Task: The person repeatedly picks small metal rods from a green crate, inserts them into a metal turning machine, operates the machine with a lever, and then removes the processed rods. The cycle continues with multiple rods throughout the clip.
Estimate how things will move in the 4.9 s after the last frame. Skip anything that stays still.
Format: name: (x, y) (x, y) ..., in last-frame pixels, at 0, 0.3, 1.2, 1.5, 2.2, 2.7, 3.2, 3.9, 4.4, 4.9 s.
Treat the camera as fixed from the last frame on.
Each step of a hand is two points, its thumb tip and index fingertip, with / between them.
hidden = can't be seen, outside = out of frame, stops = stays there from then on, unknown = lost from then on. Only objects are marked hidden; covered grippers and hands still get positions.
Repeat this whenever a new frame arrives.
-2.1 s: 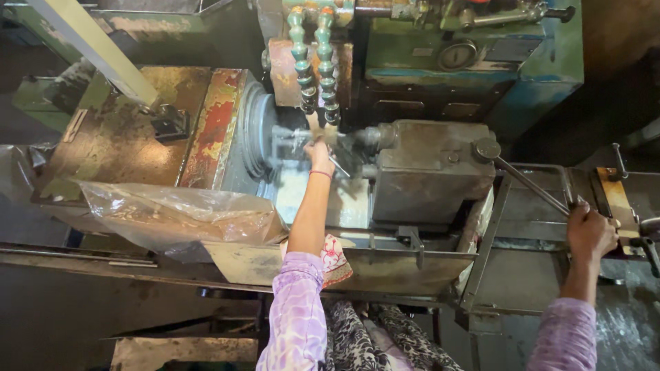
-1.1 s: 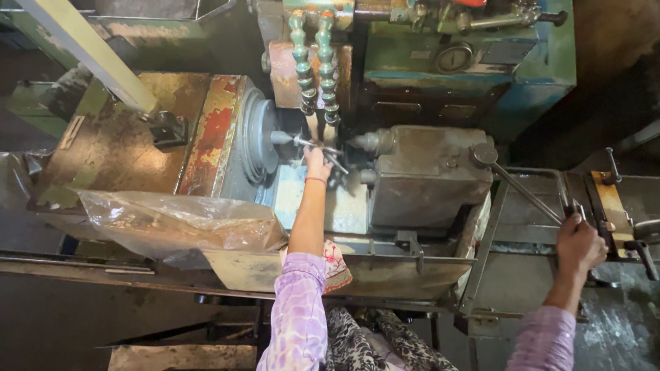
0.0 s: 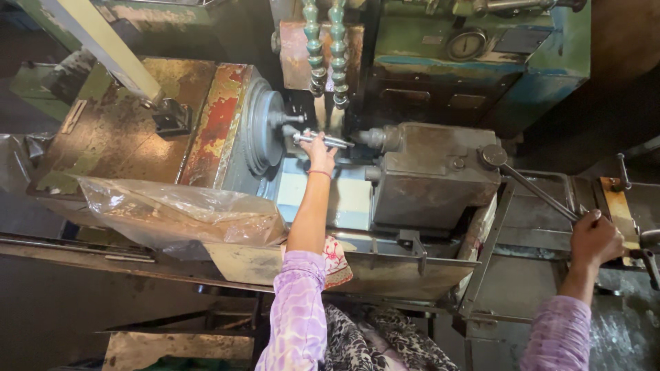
long steel machine lever: (540, 193) (541, 193) (544, 208) stops
small steel rod: (323, 142) (312, 151) (312, 147) (311, 176) outside outside outside outside outside hidden
metal ring clamp (lathe dog): (299, 138) (286, 146) (284, 145) (297, 158) outside outside outside outside outside outside
left hand: (324, 129)/(309, 125) (324, 127)/(311, 124) (306, 118)/(294, 122) (319, 163)/(317, 171) outside outside outside outside outside outside
right hand: (599, 207)/(593, 217) (599, 206)/(594, 217) (610, 261)/(593, 261) (496, 338)/(482, 339) outside outside outside outside outside outside

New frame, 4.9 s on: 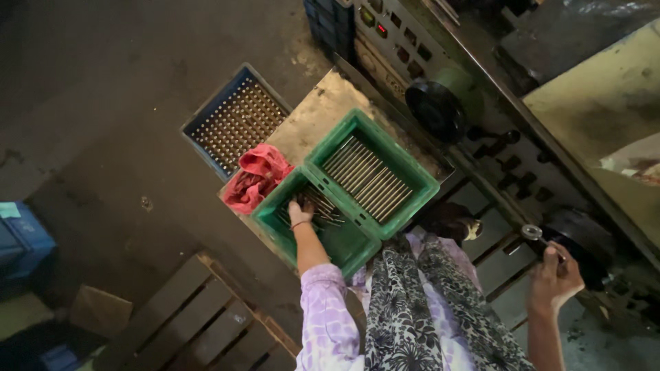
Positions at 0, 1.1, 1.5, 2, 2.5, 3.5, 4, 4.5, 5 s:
small steel rod: (300, 203) (465, 227) (476, 278) (484, 276) (517, 265) (565, 305) (458, 267) (344, 228) (345, 228)
metal ring clamp (lathe dog): (532, 233) (478, 220) (477, 267) (512, 246) (523, 262) (569, 303) (493, 244) (340, 204) (342, 204)
small metal key wrench: (552, 248) (501, 240) (487, 264) (534, 259) (536, 278) (597, 346) (516, 278) hidden hidden
left hand: (290, 185)/(296, 184) (478, 230)/(483, 212) (487, 286)/(500, 269) (530, 258)/(521, 258) (552, 279)/(540, 268) (600, 324)/(583, 314) (503, 241)/(489, 239) (357, 190)/(349, 195) (359, 191)/(352, 197)
right hand: (551, 248)/(549, 247) (502, 243)/(500, 231) (502, 249)/(493, 268) (539, 266)/(529, 258) (541, 283)/(538, 273) (574, 356)/(564, 362) (508, 283)/(509, 288) (465, 335)/(468, 339) (469, 319)/(472, 325)

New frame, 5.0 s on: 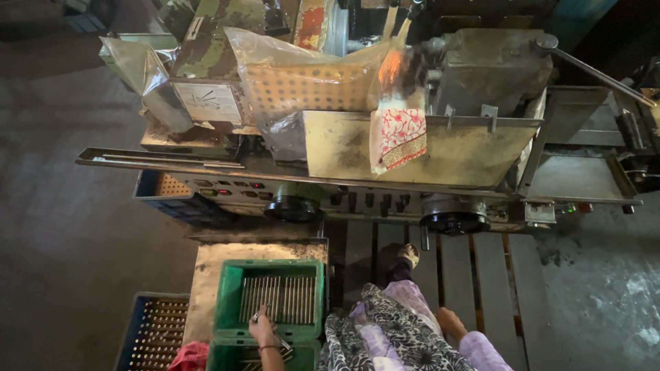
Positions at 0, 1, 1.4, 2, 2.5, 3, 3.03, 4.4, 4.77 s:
long steel machine lever: (602, 76) (602, 76) (602, 76) (597, 55) (593, 60) (594, 58) (594, 58) (600, 46) (600, 45)
small steel rod: (273, 335) (290, 286) (395, 107) (449, 8) (442, 6) (438, 7) (438, 8) outside outside
metal ring clamp (lathe dog): (256, 318) (280, 266) (383, 124) hidden hidden hidden hidden (406, 7) (397, 6)
small metal key wrench: hidden (494, 249) (618, 85) (634, 56) (645, 35) (643, 34) (643, 34) hidden hidden
left hand: (261, 297)/(260, 307) (295, 251)/(286, 255) (398, 130)/(391, 127) (423, 1)/(412, 9) outside/(408, 7) (413, 1)/(406, 7) (412, 4)/(405, 8) outside outside/(396, 2)
right hand: (419, 314)/(429, 316) (484, 228)/(486, 235) (609, 77)/(613, 89) (642, 20)/(647, 35) (647, 24)/(645, 49) (648, 25)/(647, 47) (649, 24)/(647, 46) (656, 13)/(654, 29) (655, 14)/(651, 31)

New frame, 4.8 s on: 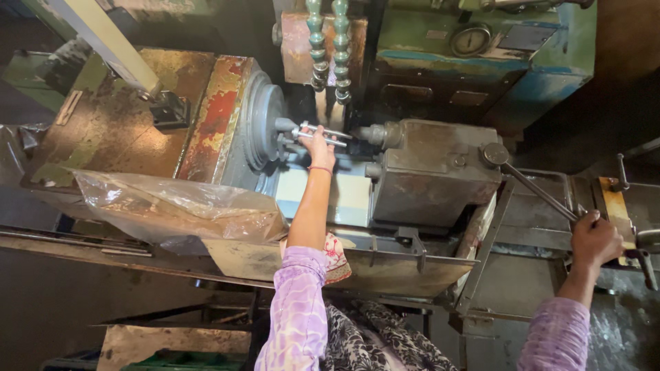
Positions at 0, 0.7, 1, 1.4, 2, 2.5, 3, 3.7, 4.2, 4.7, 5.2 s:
long steel machine lever: (542, 193) (537, 202) (539, 206) (538, 208) (550, 210) hidden hidden hidden hidden hidden hidden
small steel rod: (321, 139) (314, 140) (313, 141) (312, 143) (317, 145) (233, 316) outside outside outside outside outside
metal ring clamp (lathe dog): (296, 134) (288, 138) (287, 138) (286, 140) (298, 120) (237, 307) outside outside outside outside outside
small metal key wrench: hidden (585, 224) (587, 228) (586, 230) hidden hidden outside outside outside outside outside
left hand: (321, 121)/(306, 120) (310, 122)/(297, 122) (308, 122)/(296, 123) (307, 124)/(294, 125) (315, 129)/(315, 136) (236, 323)/(227, 327) outside outside outside outside outside
right hand: (597, 206)/(593, 217) (581, 218)/(579, 233) (587, 227)/(583, 241) (586, 229)/(582, 241) (492, 309)/(491, 312) (403, 332)/(403, 327) outside outside outside outside outside

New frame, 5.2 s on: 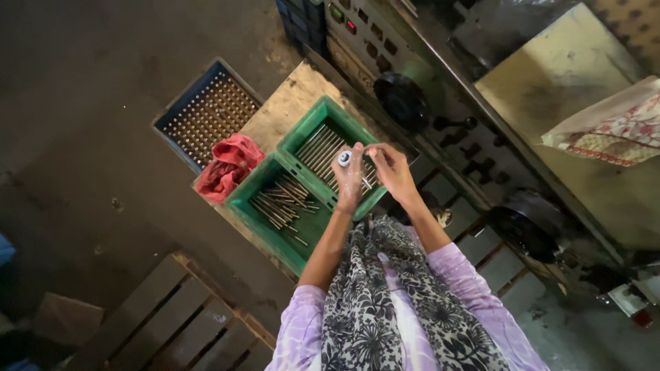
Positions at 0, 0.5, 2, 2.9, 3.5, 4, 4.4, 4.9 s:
small steel rod: hidden hidden (309, 201) (307, 198) (444, 203) (516, 238) (537, 296) (510, 298)
metal ring clamp (lathe dog): (345, 158) (383, 109) (465, 213) (447, 204) (453, 199) (522, 237) (532, 288) (558, 283)
small metal key wrench: (369, 151) (410, 122) (481, 225) (465, 217) (473, 221) (535, 264) (535, 292) (559, 306)
left hand: (358, 146)/(355, 163) (370, 150)/(366, 151) (316, 195)/(311, 199) (317, 199)/(313, 196) (449, 210)/(457, 186) (517, 250)/(525, 234) (544, 312)/(556, 295) (574, 301)/(560, 294)
right hand: (374, 148)/(365, 151) (405, 123)/(404, 119) (475, 224)/(477, 222) (461, 216)/(463, 210) (472, 223)/(472, 213) (532, 265)/(540, 258) (550, 295)/(537, 292) (571, 312)/(559, 308)

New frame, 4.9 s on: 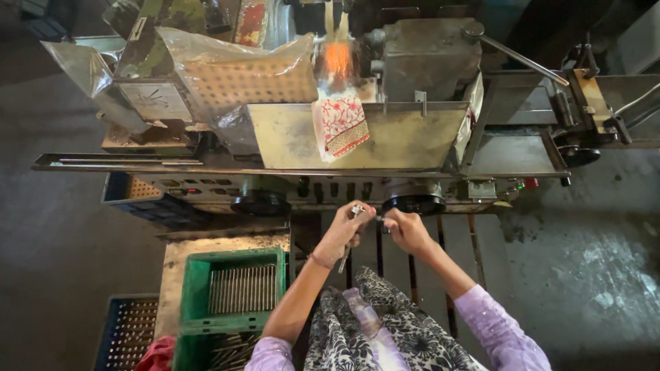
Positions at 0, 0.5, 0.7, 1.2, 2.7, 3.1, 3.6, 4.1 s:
long steel machine lever: (523, 60) (523, 60) (523, 60) (523, 60) (504, 24) (506, 29) (505, 35) (507, 24)
small steel rod: (348, 245) (367, 222) (365, 223) (324, 216) (355, 33) (354, 33) (352, 29) (357, 19)
metal ring clamp (lathe dog): hidden hidden hidden hidden (320, 27) (320, 27) (320, 27) (330, 15)
metal ring clamp (lathe dog): (358, 210) (368, 220) (366, 221) (325, 214) hidden hidden hidden hidden
small metal key wrench: (383, 221) (393, 225) (391, 226) (353, 230) hidden hidden (539, 29) hidden
left hand: (373, 211)/(368, 215) (389, 219)/(380, 218) (384, 221)/(375, 219) (346, 213)/(337, 214) (345, 4)/(341, 8) (343, 9)/(334, 10) (342, 8)/(333, 2) outside
right hand: (387, 218)/(388, 221) (393, 233)/(396, 225) (392, 235)/(390, 225) (352, 253)/(354, 252) (524, 10)/(539, 25) (535, 14)/(539, 35) (535, 21)/(538, 42) (542, 9)/(542, 22)

